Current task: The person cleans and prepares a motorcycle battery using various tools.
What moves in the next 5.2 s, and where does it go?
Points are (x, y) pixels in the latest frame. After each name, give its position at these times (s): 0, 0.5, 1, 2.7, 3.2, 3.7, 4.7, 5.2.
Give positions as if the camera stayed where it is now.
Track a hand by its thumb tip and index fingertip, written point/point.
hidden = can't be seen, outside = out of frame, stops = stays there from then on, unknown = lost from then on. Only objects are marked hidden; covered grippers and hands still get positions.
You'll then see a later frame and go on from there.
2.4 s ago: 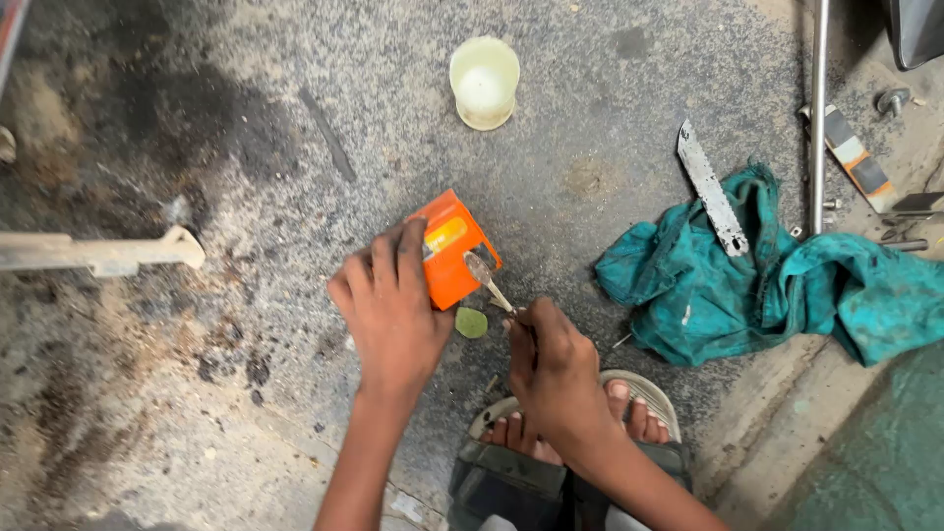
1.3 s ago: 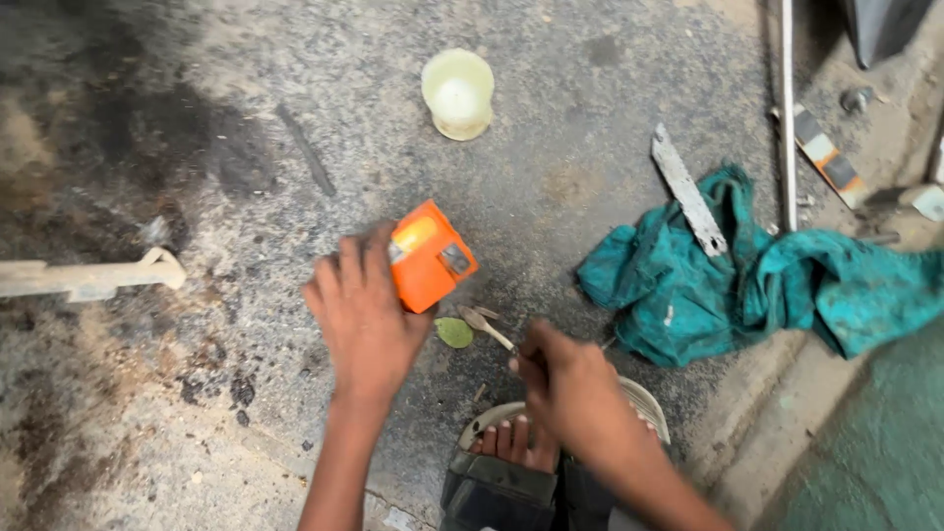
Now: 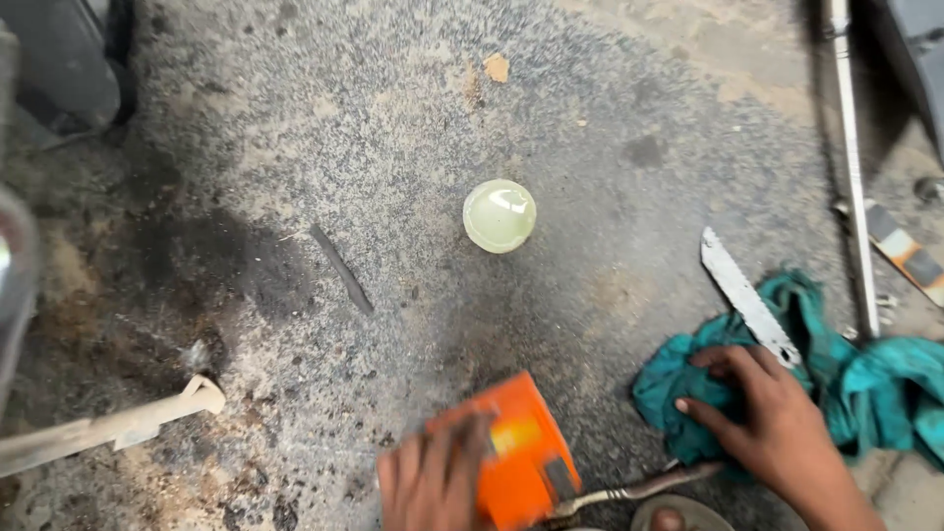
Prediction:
orange motorcycle battery: (499, 451) (514, 469) (531, 488) (480, 398) (495, 420) (496, 416) (500, 405) (503, 406)
serrated metal blade: (748, 298) (748, 298) (748, 298) (688, 334) hidden hidden (660, 331) (660, 331)
right hand: (683, 406)/(704, 360) (668, 402)/(703, 366) (661, 407)/(694, 367) (695, 352)/(710, 327) (628, 312)/(648, 255) (499, 313)/(509, 231) (549, 473)/(555, 409) (569, 466)/(556, 421)

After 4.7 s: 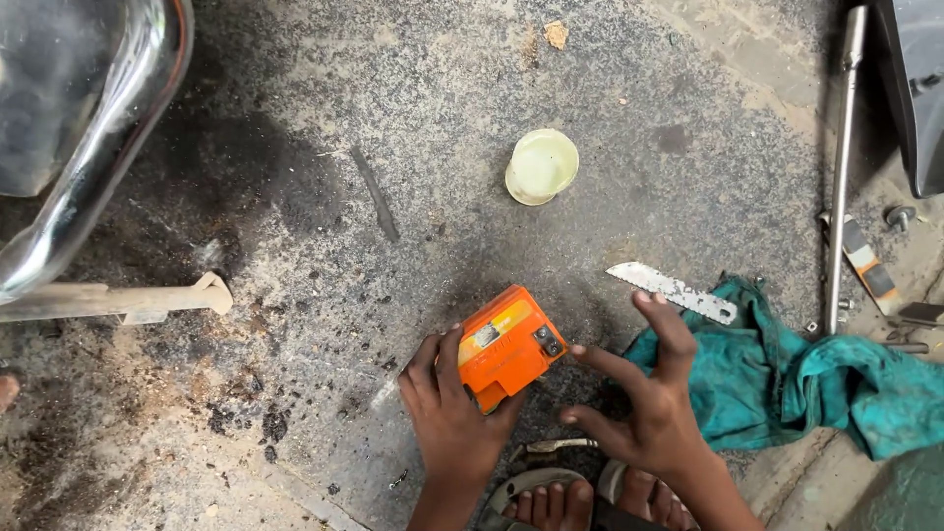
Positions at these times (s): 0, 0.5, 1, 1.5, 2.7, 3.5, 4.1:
dirty toothbrush: (581, 442) (581, 442) (581, 442) (581, 442) (637, 358) (598, 392) (598, 372)
left hand: (520, 386)/(455, 328) (524, 384)/(457, 329) (526, 382)/(459, 330) (525, 384)/(459, 327) (548, 367)/(486, 309) stops
right hand: (554, 412)/(572, 350) (567, 409)/(567, 363) (549, 410)/(561, 342) (585, 420)/(586, 386) (628, 391)/(646, 396) (622, 399)/(640, 407) (610, 392)/(632, 404)

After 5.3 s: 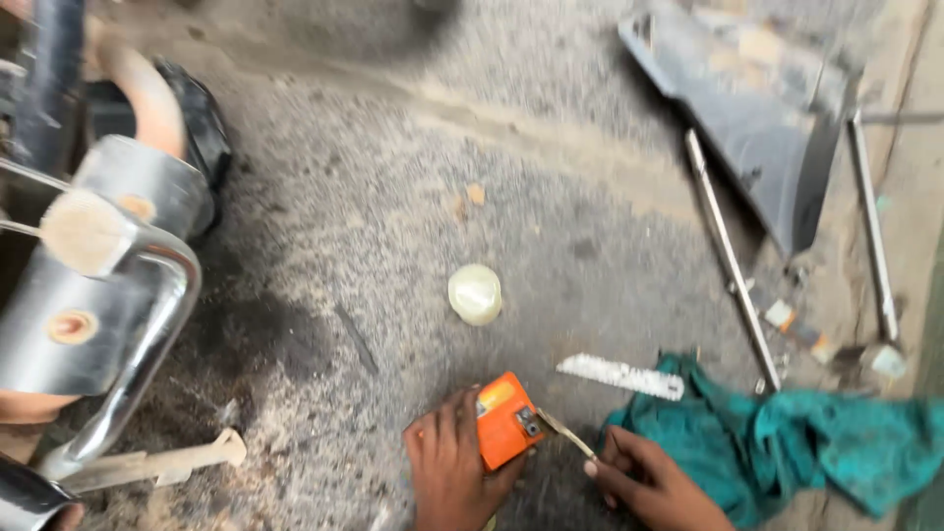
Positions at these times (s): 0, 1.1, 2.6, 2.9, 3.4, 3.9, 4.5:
orange motorcycle battery: (493, 423) (519, 402) (510, 389) stops
dirty toothbrush: (581, 445) (625, 497) (518, 522) stops
serrated metal blade: (622, 376) (622, 376) (622, 376) (622, 376) (622, 376) (565, 428) (573, 413)
teal cloth rag: (767, 442) (767, 442) (826, 506) (813, 503) (730, 496) (723, 505) (723, 505)
left hand: (525, 450)/(465, 389) (547, 433)/(498, 365) (536, 424)/(492, 357) stops
right hand: (589, 468)/(613, 476) (626, 502)/(653, 506) (864, 466)/(813, 447) (782, 506)/(765, 500) (602, 511)/(610, 495) (553, 465)/(593, 475) (586, 449)/(576, 431)

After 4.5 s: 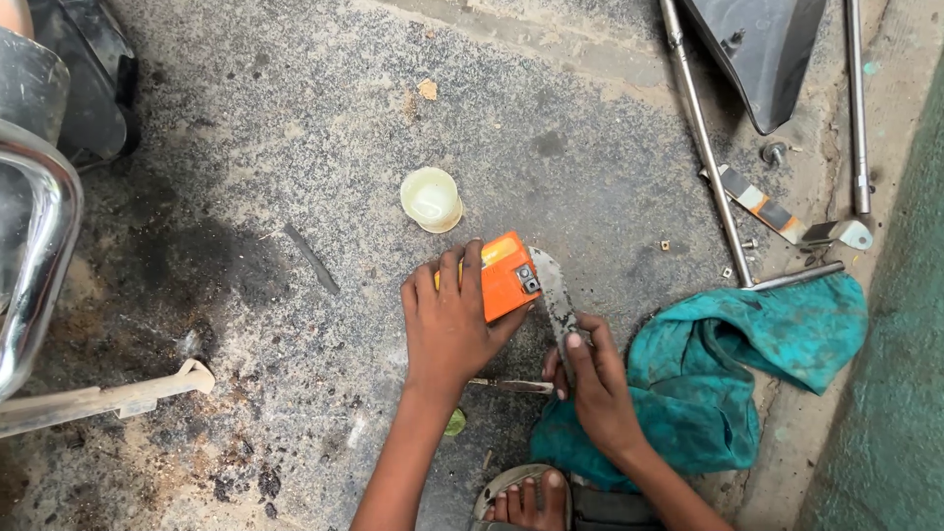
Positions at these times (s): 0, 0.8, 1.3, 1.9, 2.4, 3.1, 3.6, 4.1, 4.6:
orange motorcycle battery: (493, 277) (494, 276) (498, 282) (468, 366) (460, 377) (527, 340) (493, 336) (499, 332) (501, 330)
serrated metal blade: (559, 308) (556, 286) (570, 305) (514, 344) (493, 332) (546, 257) (527, 294) (498, 340) (499, 340)
left hand: (522, 310)/(475, 242) (525, 304)/(467, 243) (519, 318)/(476, 243) (504, 393)/(426, 356) (479, 401)/(412, 373) (565, 385)/(541, 345) (544, 356)/(466, 322) (546, 355)/(472, 316) (532, 353)/(473, 316)
right hand: (572, 338)/(563, 323) (577, 317)/(574, 334) (573, 346)/(568, 362) (543, 398)/(542, 343) (523, 359)/(521, 314) (568, 322)/(572, 290) (578, 355)/(583, 309) (556, 363)/(563, 311) (547, 363)/(558, 304)

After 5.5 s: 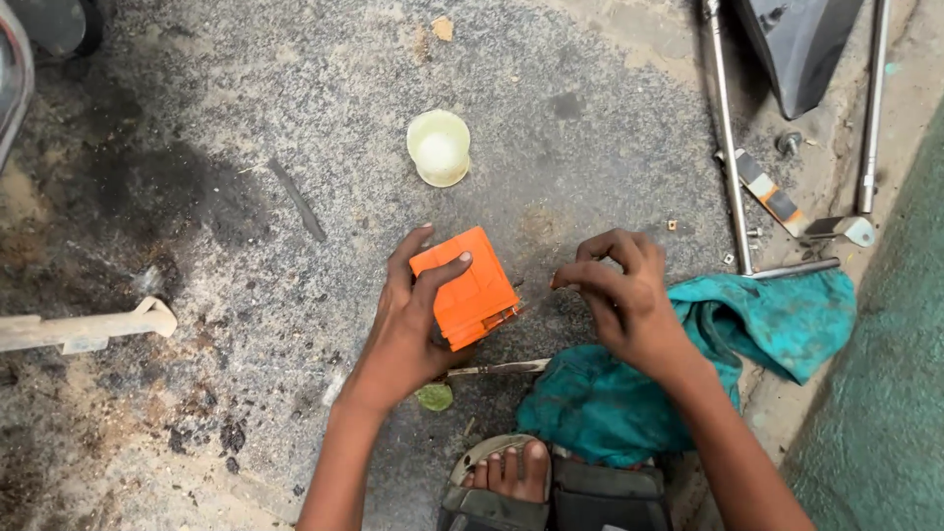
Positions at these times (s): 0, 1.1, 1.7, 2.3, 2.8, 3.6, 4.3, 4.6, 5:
orange motorcycle battery: (465, 288) (459, 279) (461, 288) (467, 279) (469, 279) (470, 283) (488, 302) (479, 284) (488, 272)
serrated metal blade: (572, 283) (577, 303) (529, 304) (534, 278) (544, 279) (566, 276) (552, 293) (561, 282) (538, 252)
left hand: (472, 346)/(465, 259) (511, 360)/(506, 325) (498, 352)/(438, 229) (503, 319)/(427, 235) (525, 308)/(412, 260) (498, 327)/(423, 238) (511, 274)/(491, 235) (514, 277)/(470, 204) (517, 305)/(462, 220)
right hand: (581, 287)/(560, 279) (556, 308)/(553, 318) (553, 319)/(533, 295) (549, 298)/(549, 274) (544, 302)/(551, 247) (561, 282)/(563, 285) (541, 318)/(545, 311) (561, 297)/(568, 294) (550, 276)/(548, 251)

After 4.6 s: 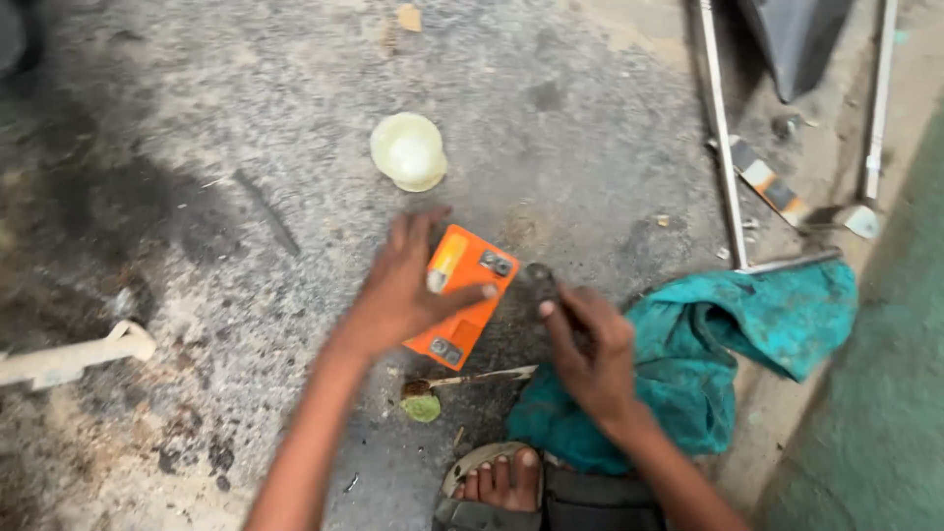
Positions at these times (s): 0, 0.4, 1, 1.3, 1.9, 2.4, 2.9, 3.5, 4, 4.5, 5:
orange motorcycle battery: (459, 296) (467, 284) (468, 283) (465, 281) (464, 277) (464, 278) (462, 276) stops
serrated metal blade: (544, 291) (516, 266) (508, 278) (520, 267) (503, 256) (501, 270) (492, 265) (517, 268) (508, 273) (488, 268) (526, 276)
left hand: (493, 290)/(445, 213) (498, 317)/(436, 233) (497, 315)/(434, 231) (498, 320)/(436, 231) (498, 311)/(437, 230) (497, 310)/(437, 232) (491, 310)/(432, 229) (491, 321)/(431, 232) (487, 316)/(429, 231) (489, 320)/(433, 232) (466, 340)/(450, 224)
right hand: (544, 306)/(552, 302) (529, 290)/(527, 264) (518, 301)/(513, 260) (525, 287)/(530, 252) (508, 297)/(512, 247) (509, 306)/(511, 256) (510, 298)/(502, 254) (529, 298)/(524, 256) (517, 300)/(510, 258) (509, 301)/(497, 260) (530, 300)/(520, 255)

